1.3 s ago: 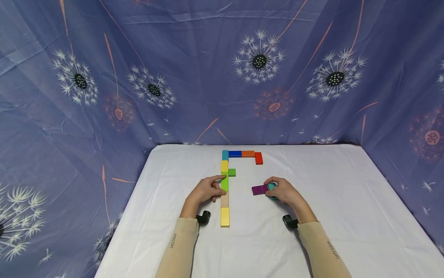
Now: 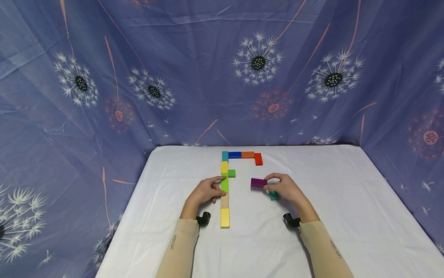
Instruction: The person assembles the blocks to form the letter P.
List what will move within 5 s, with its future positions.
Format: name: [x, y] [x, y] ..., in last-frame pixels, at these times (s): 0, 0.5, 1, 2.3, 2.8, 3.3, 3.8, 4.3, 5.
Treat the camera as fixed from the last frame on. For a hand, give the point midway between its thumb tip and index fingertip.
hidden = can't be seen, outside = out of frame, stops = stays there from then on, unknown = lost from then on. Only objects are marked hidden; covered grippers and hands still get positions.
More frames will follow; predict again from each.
purple rectangular block: [259, 183] [255, 177] [250, 175] [243, 174] stops
right hand: [265, 185] [261, 180] [257, 176] [248, 175] [248, 174] [248, 173] [255, 171] [266, 179] [274, 190]

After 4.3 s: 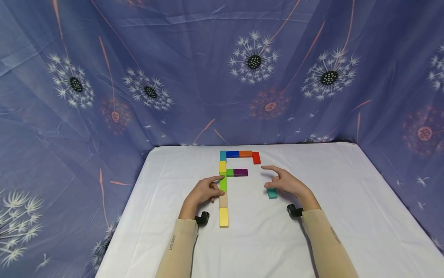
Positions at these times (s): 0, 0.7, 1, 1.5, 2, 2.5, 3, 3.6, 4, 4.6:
teal rectangular block: [272, 192] [272, 192] [272, 192] [271, 191] [270, 188] [268, 179] [264, 175] [260, 170] [257, 169] [255, 170]
right hand: [264, 177] [272, 188] [273, 192] [273, 193] [272, 190] [271, 180] [267, 175] [262, 170] stops

